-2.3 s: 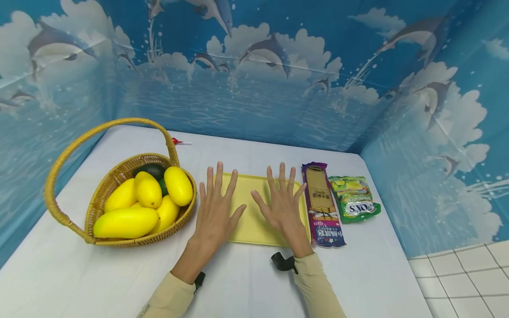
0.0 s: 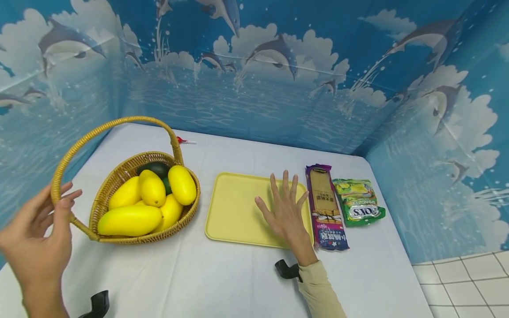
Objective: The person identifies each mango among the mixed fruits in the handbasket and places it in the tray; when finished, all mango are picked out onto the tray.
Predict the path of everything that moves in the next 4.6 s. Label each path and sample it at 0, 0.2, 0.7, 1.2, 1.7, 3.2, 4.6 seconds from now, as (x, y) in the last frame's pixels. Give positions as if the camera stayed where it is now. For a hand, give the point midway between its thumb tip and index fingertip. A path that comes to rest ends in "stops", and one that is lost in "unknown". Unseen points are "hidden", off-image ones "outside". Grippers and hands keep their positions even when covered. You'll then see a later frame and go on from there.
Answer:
yellow mango: (182, 185) (182, 185) (182, 185) (182, 185) (182, 185) (180, 183) (222, 176)
left hand: (69, 185) (70, 190) (72, 193) stops

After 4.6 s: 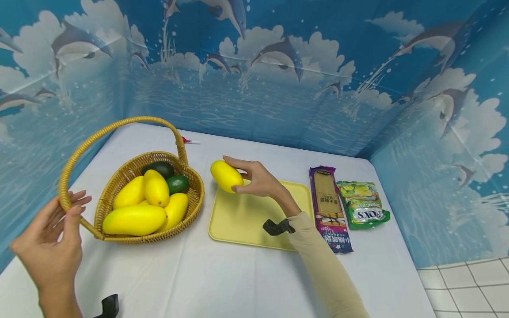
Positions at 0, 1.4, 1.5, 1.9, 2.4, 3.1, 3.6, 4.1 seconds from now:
yellow mango: (227, 177) (238, 184) (238, 183) stops
right hand: (235, 174) (248, 182) (248, 181) (248, 180) (248, 179) (248, 179) (248, 179) (232, 165)

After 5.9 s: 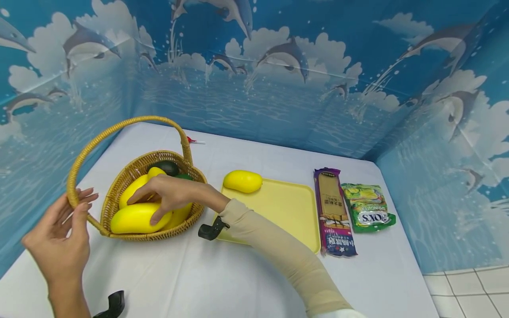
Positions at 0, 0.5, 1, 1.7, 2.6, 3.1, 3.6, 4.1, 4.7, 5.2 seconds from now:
long yellow mango: (141, 218) (143, 212) (161, 207) (190, 200) (233, 197) (240, 199) stops
right hand: (147, 213) (151, 207) (172, 201) (205, 193) (246, 191) (251, 194) stops

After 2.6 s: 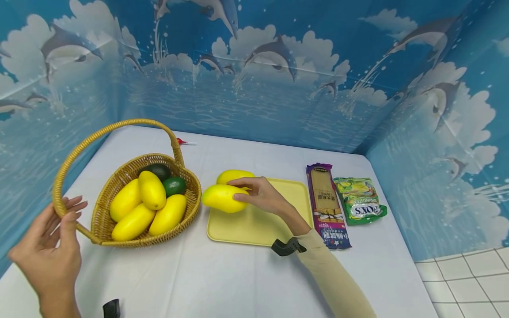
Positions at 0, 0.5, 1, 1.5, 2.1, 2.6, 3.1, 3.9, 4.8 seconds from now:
long yellow mango: (225, 198) (232, 200) (232, 201) (233, 201) (233, 201) (233, 201) (237, 200) stops
right hand: (239, 191) (244, 194) (245, 196) (246, 195) (246, 195) (248, 195) (256, 188) (261, 178) (261, 177)

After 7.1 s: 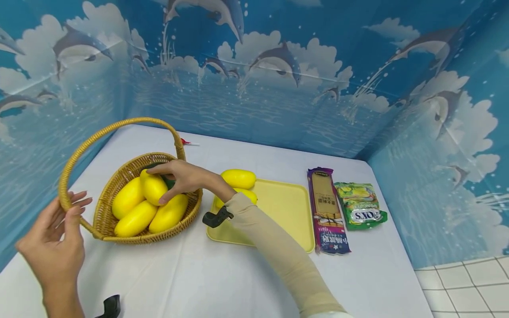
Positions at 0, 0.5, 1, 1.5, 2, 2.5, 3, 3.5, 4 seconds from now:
yellow mango: (154, 187) (153, 187) (151, 188) (151, 190) (164, 185) (185, 192) (217, 203) (228, 216) (228, 228)
right hand: (162, 187) (159, 188) (155, 188) (153, 189) (172, 183) (198, 186) (233, 197) (243, 213) (242, 224)

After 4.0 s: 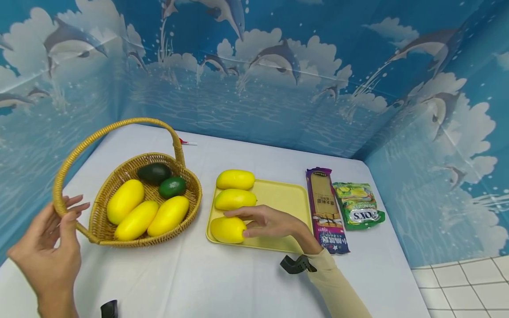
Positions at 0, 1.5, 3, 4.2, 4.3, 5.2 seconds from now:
right hand: (242, 225) (250, 227) (256, 221) (261, 201) (256, 200) (197, 193)

